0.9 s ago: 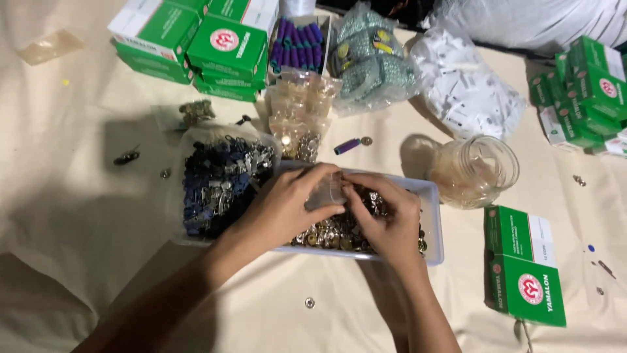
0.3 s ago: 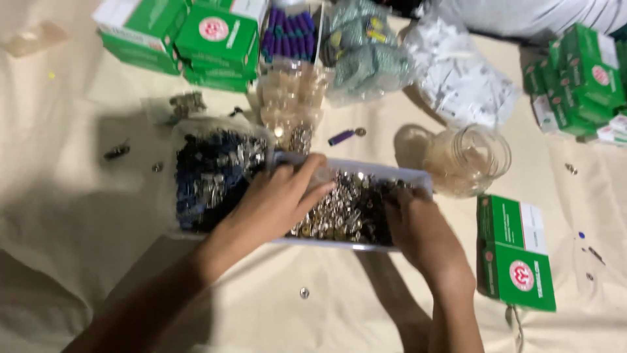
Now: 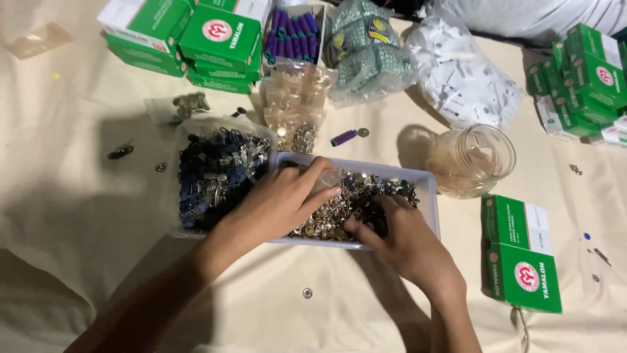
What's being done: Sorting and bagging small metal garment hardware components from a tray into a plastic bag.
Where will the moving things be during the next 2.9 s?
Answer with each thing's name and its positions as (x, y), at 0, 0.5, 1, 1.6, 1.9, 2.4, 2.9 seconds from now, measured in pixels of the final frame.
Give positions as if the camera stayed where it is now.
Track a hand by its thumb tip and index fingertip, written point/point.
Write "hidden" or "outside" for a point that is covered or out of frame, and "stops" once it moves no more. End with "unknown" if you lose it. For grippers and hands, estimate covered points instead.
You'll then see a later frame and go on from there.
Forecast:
small clear plastic bag: (326, 180) (332, 168) (327, 168) (321, 172) (321, 173) (323, 160) (321, 164)
left hand: (332, 192)/(334, 172) (339, 172)/(331, 169) (329, 174)/(330, 167) (327, 182)/(335, 160) (325, 184)/(333, 161) (326, 170)/(330, 146) (334, 173)/(328, 155)
right hand: (347, 221)/(370, 201) (324, 205)/(342, 181) (358, 180)/(354, 173) (350, 219)/(349, 198) (351, 209)/(347, 202) (343, 204)/(342, 194) (342, 198)/(340, 196)

